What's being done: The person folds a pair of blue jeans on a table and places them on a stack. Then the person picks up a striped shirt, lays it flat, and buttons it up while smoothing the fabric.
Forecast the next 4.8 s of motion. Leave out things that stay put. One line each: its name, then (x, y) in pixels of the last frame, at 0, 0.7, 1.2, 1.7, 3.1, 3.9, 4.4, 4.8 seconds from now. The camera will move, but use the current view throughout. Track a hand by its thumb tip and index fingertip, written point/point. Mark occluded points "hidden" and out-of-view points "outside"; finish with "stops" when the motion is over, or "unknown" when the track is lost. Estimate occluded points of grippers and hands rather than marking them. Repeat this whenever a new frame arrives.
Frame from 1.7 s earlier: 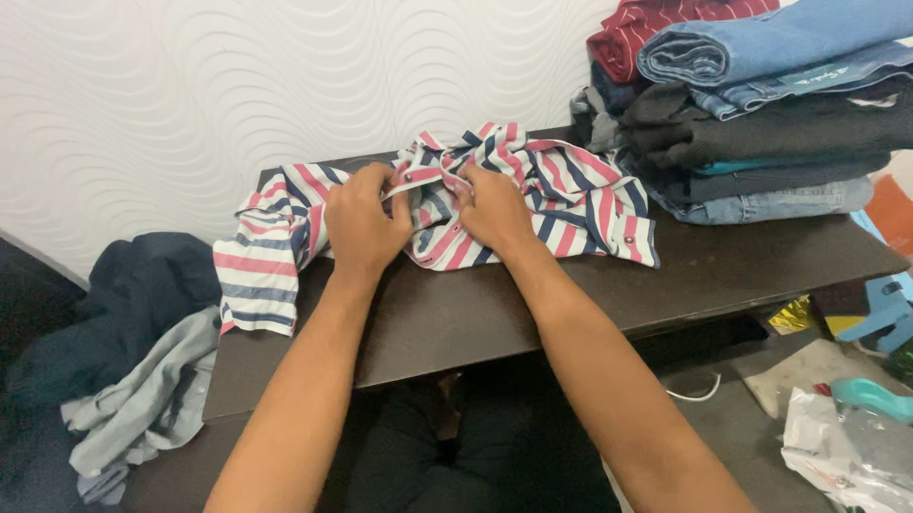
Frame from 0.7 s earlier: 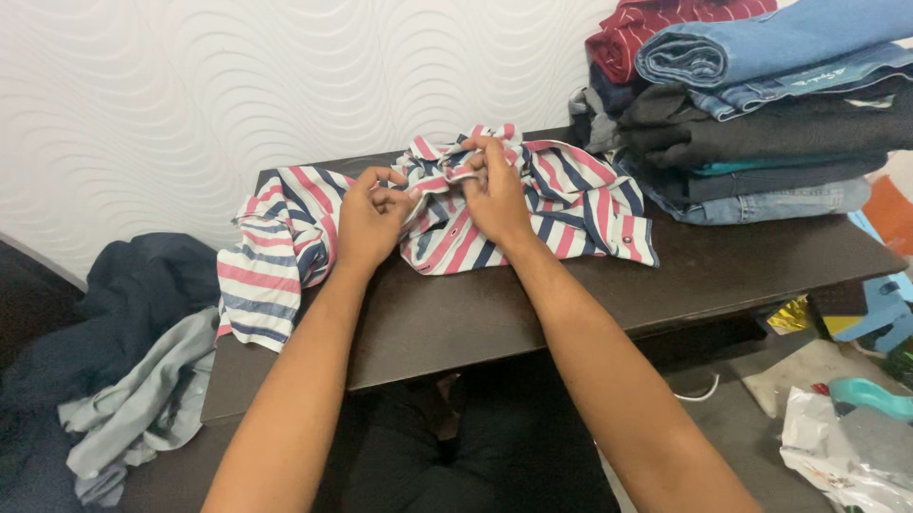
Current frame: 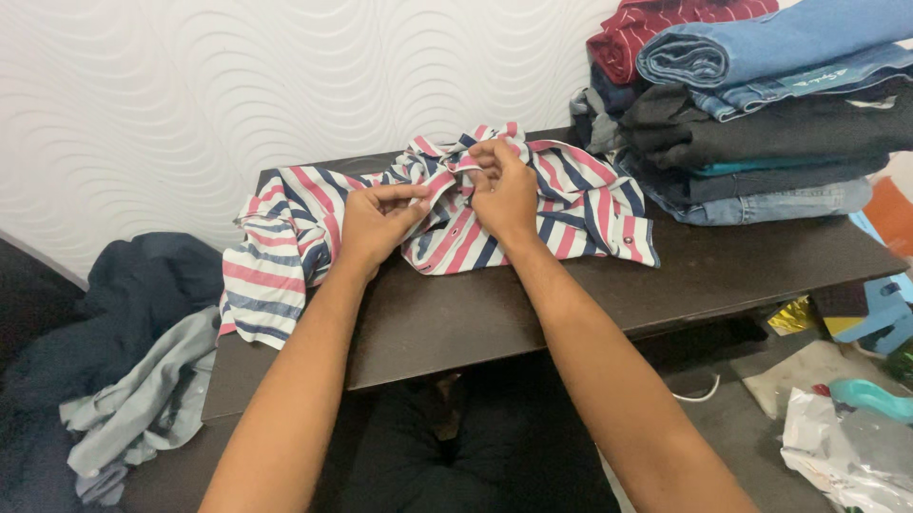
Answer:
pink, navy and white striped shirt: (438, 217) (435, 228) (432, 219) (419, 198) (446, 137) (419, 128) (407, 122) (391, 97)
left hand: (429, 204)/(430, 193) (426, 203)/(422, 189) (417, 168)/(387, 164) (401, 82)/(407, 70) outside outside outside outside
right hand: (474, 173)/(473, 154) (432, 197)/(441, 191) (481, 167)/(493, 128) (446, 162)/(491, 100) outside outside outside outside

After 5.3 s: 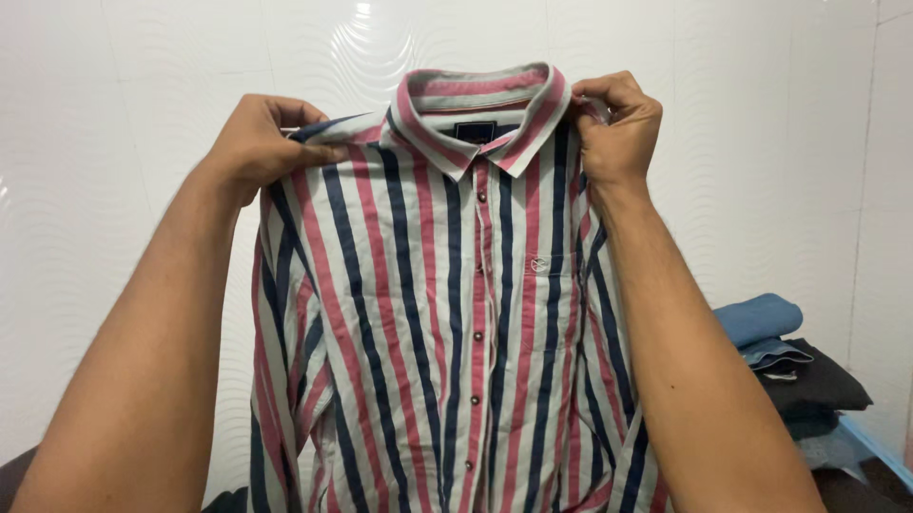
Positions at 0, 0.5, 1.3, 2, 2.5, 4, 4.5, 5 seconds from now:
pink, navy and white striped shirt: (449, 306) (430, 282) (425, 373) (443, 451) (459, 468) (471, 492) (460, 476) (461, 478)
left hand: (337, 160)/(331, 142) (284, 82)/(282, 97) (309, 240)/(301, 246) (382, 361)/(354, 321) (456, 411)/(446, 402) (451, 422)/(431, 431) (436, 405)/(433, 398) (444, 417)/(443, 415)
right hand: (574, 110)/(566, 99) (583, 93)/(564, 87) (509, 226)/(483, 201) (475, 338)/(471, 320) (458, 399)/(456, 394) (487, 396)/(485, 396) (474, 400)/(473, 395) (454, 414)/(462, 400)

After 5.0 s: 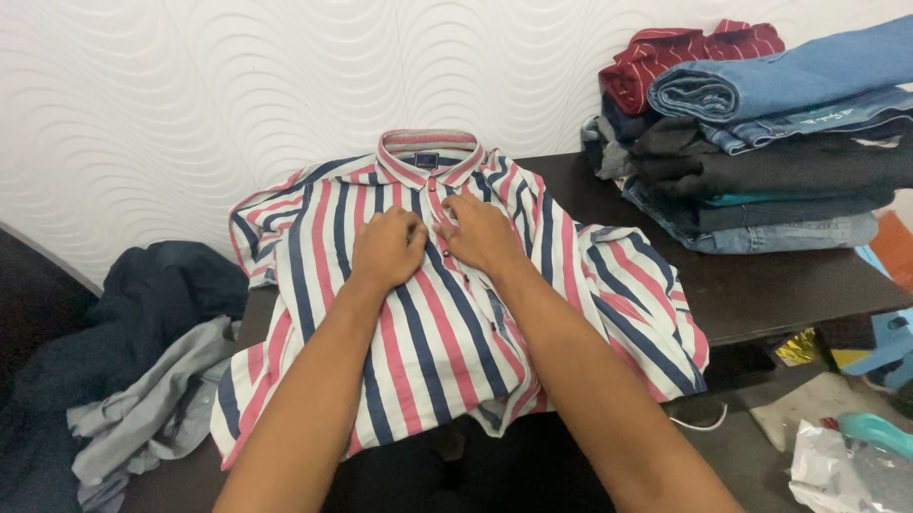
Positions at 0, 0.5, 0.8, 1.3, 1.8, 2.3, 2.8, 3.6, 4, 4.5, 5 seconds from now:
left hand: (425, 231)/(422, 227) (430, 234)/(438, 216) (446, 222)/(436, 215) (446, 232)/(433, 221) (440, 221)/(429, 221) (438, 230)/(431, 227) (438, 227)/(428, 224) (435, 216)/(429, 226) (432, 214)/(426, 219) stops
right hand: (437, 226)/(447, 208) (453, 214)/(450, 208) (461, 215)/(449, 200) (455, 213)/(444, 208) (451, 217)/(444, 211) (461, 222)/(443, 207) (460, 222)/(444, 199) (455, 221)/(441, 201) (453, 222)/(441, 204) (452, 223)/(440, 206) (441, 221)/(433, 208)

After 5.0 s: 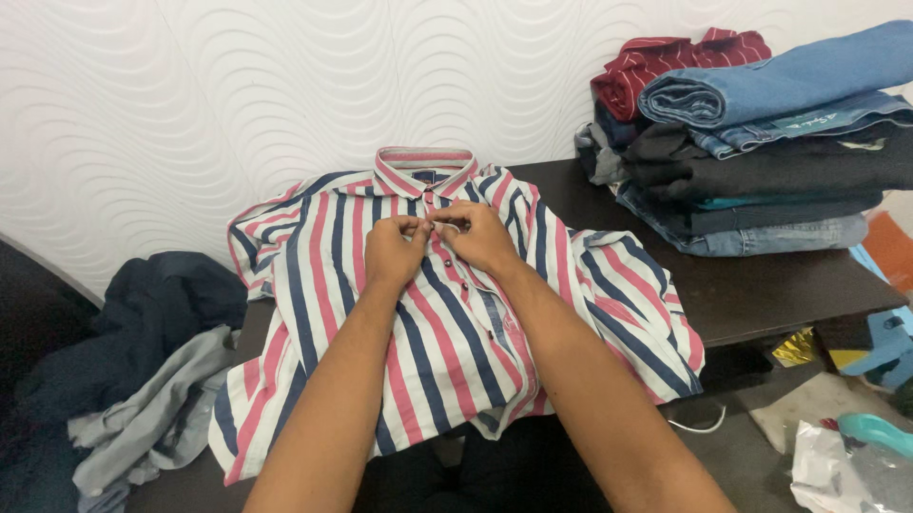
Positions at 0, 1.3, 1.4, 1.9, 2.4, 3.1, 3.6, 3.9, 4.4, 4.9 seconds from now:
left hand: (428, 224)/(423, 224) (428, 224)/(426, 225) (426, 225)/(426, 225) (423, 223)/(421, 223) (427, 225)/(421, 223) (434, 226)/(434, 222) (430, 227)/(428, 220) (428, 225)/(422, 221) (420, 237)/(418, 224) (421, 225)/(424, 201)
right hand: (437, 229)/(430, 216) (455, 223)/(440, 203) (455, 225)/(440, 203) (453, 225)/(438, 203) (450, 228)/(440, 206) (440, 221)/(436, 214) (438, 227)/(431, 217) (442, 226)/(428, 217) (454, 233)/(450, 221) (450, 224)/(451, 200)

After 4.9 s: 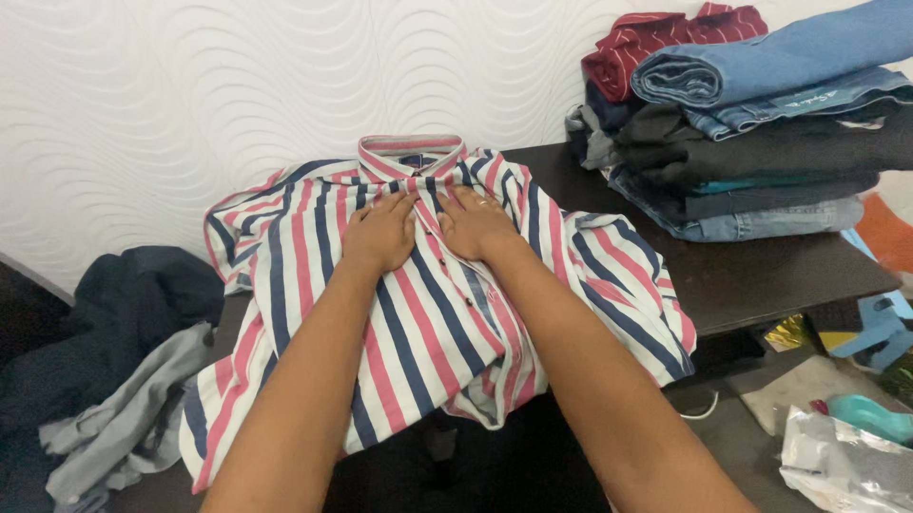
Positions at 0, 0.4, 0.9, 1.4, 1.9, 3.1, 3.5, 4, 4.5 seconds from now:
left hand: (412, 218)/(415, 193) (413, 213)/(413, 197) (432, 235)/(418, 231) (432, 230)/(425, 220) (427, 228)/(424, 214) (421, 227)/(418, 214) (420, 220)/(416, 207) (415, 222)/(404, 214) (417, 223)/(397, 214)
right hand: (442, 217)/(443, 193) (447, 216)/(438, 192) (445, 221)/(435, 211) (437, 207)/(437, 189) (441, 218)/(436, 192) (432, 223)/(429, 194) (430, 228)/(424, 196) (427, 231)/(423, 197) (424, 224)/(426, 199)

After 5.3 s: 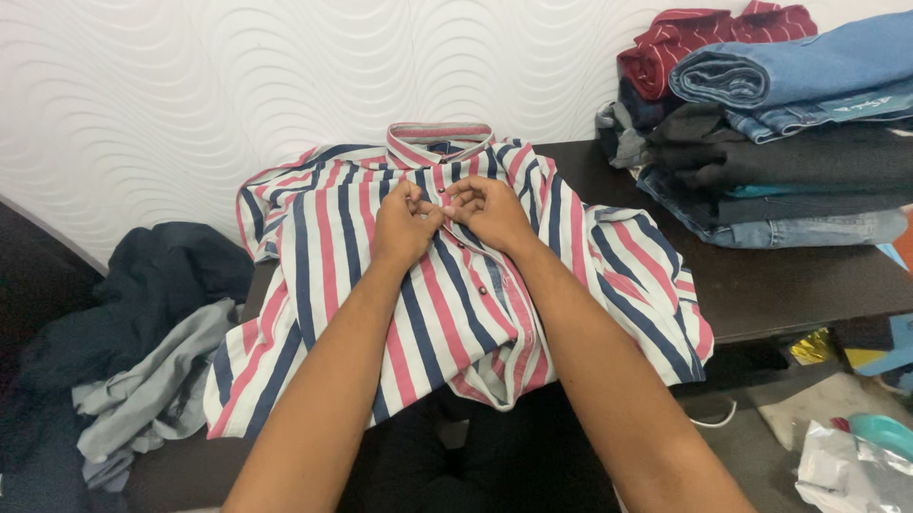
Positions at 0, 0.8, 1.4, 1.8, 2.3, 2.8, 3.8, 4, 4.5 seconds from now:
pink, navy and white striped shirt: (452, 274) (453, 274) (451, 274) (445, 260) stops
left hand: (439, 213)/(420, 207) (443, 212)/(426, 210) (442, 221)/(437, 201) (438, 219)/(430, 189) (447, 212)/(442, 209) (440, 221)/(442, 203) (450, 213)/(446, 204) (454, 216)/(451, 209) (456, 226)/(452, 212)
right hand: (446, 213)/(447, 197) (450, 207)/(446, 200) (469, 236)/(451, 201) (465, 218)/(444, 188) (463, 183)/(462, 179) (460, 207)/(469, 211) (468, 211)/(463, 194) stops

